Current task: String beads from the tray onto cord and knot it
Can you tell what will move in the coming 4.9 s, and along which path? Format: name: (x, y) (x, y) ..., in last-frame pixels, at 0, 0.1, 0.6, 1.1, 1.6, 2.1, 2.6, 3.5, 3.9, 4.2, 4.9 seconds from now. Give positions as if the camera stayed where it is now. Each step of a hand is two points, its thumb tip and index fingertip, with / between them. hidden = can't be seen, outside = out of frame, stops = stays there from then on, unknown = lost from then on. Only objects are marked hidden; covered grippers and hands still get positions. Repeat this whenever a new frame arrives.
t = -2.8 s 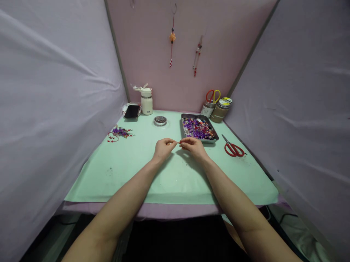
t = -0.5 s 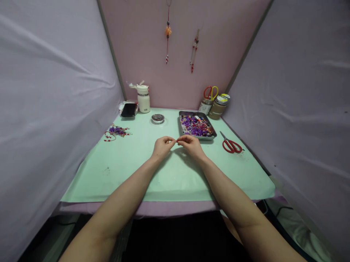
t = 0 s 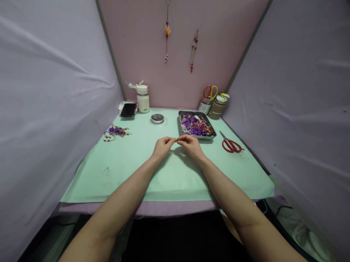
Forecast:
thin beaded cord: (176, 140) (176, 140) (175, 141) (176, 140) (176, 141) (175, 142) (175, 141) (174, 141) (174, 142) (171, 142) (166, 140)
left hand: (176, 138)/(177, 142) (177, 139)/(178, 142) (177, 138)/(177, 143) (176, 138)/(176, 142) (176, 137)/(176, 142) (177, 139)/(175, 144) (175, 137)/(175, 142) (174, 137)/(174, 141) (177, 138)/(175, 144) (167, 132)/(169, 136) (158, 143)/(160, 145)
right hand: (177, 141)/(177, 140) (177, 141)/(177, 141) (177, 140)/(176, 141) (181, 140)/(180, 142) (181, 138)/(180, 136) (177, 141)/(177, 142) (185, 139)/(185, 140) (188, 136)/(186, 136) (176, 142)/(174, 142) (183, 137)/(181, 140) (188, 136)/(187, 138)

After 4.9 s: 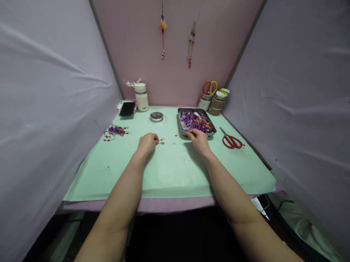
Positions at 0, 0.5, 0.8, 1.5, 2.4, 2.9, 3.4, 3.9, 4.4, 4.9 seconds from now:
thin beaded cord: (166, 138) (163, 139) (164, 141) (175, 140) (169, 137) (174, 144) (173, 145) stops
small red bead: (176, 135) (172, 137) (172, 140) (174, 140) (166, 136) hidden hidden hidden hidden hidden
left hand: (157, 141)/(159, 143) (152, 140)/(153, 142) (152, 142)/(154, 142) (173, 141)/(174, 142) (164, 132)/(165, 136) (174, 141)/(174, 143) (177, 141)/(174, 146) (173, 136)/(174, 143) (176, 145)/(176, 146) (174, 146)/(175, 145)
right hand: (187, 133)/(186, 136) (191, 135)/(189, 137) (191, 135)/(189, 138) (189, 132)/(187, 134) (192, 133)/(190, 135) (179, 140)/(175, 138) (174, 144)/(170, 142) (175, 146)/(174, 142) (178, 145)/(177, 146) (178, 143)/(178, 146)

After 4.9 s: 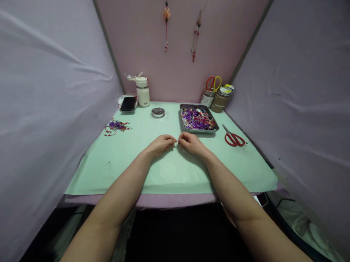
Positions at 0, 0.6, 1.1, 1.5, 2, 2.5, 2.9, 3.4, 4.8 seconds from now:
left hand: (176, 142)/(176, 142) (175, 138)/(173, 140) (174, 140)/(176, 142) (176, 138)/(177, 140) stops
right hand: (180, 140)/(180, 142) (177, 140)/(177, 140) (178, 138)/(177, 140) (178, 138)/(179, 141) (178, 137)/(179, 141) (179, 137)/(181, 138) (179, 136)/(182, 135) (180, 134)/(182, 134) (179, 136)/(180, 139)

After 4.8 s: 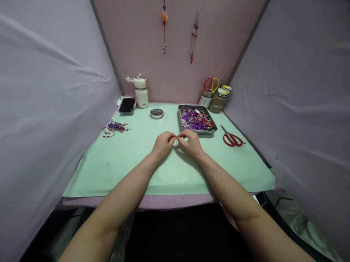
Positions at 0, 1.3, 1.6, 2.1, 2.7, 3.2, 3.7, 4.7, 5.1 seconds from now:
right hand: (178, 137)/(179, 139) (179, 134)/(180, 136) (178, 136)/(180, 136) (181, 135)/(180, 136) (179, 137)/(179, 138) (180, 136)/(180, 137) (174, 139)/(179, 136) (178, 139)/(177, 136) (172, 142)/(169, 144)

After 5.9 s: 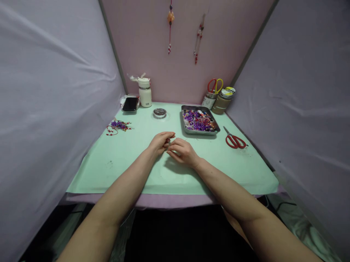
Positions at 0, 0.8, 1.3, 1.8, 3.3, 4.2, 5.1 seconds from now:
thin beaded cord: (170, 141) (174, 138) (174, 139) (179, 139) (183, 139) (180, 137) (177, 136)
left hand: (175, 134)/(174, 135) (175, 133)/(175, 133) (176, 134)/(176, 134) (179, 137)/(180, 137) (183, 138)/(184, 139) (179, 137)/(180, 136) (177, 133)/(178, 131)
right hand: (168, 152)/(168, 154) (177, 140)/(181, 146) (176, 137)/(179, 143) (179, 135)/(179, 138) (184, 134)/(186, 134) (181, 135)/(182, 134) (180, 137)/(180, 139)

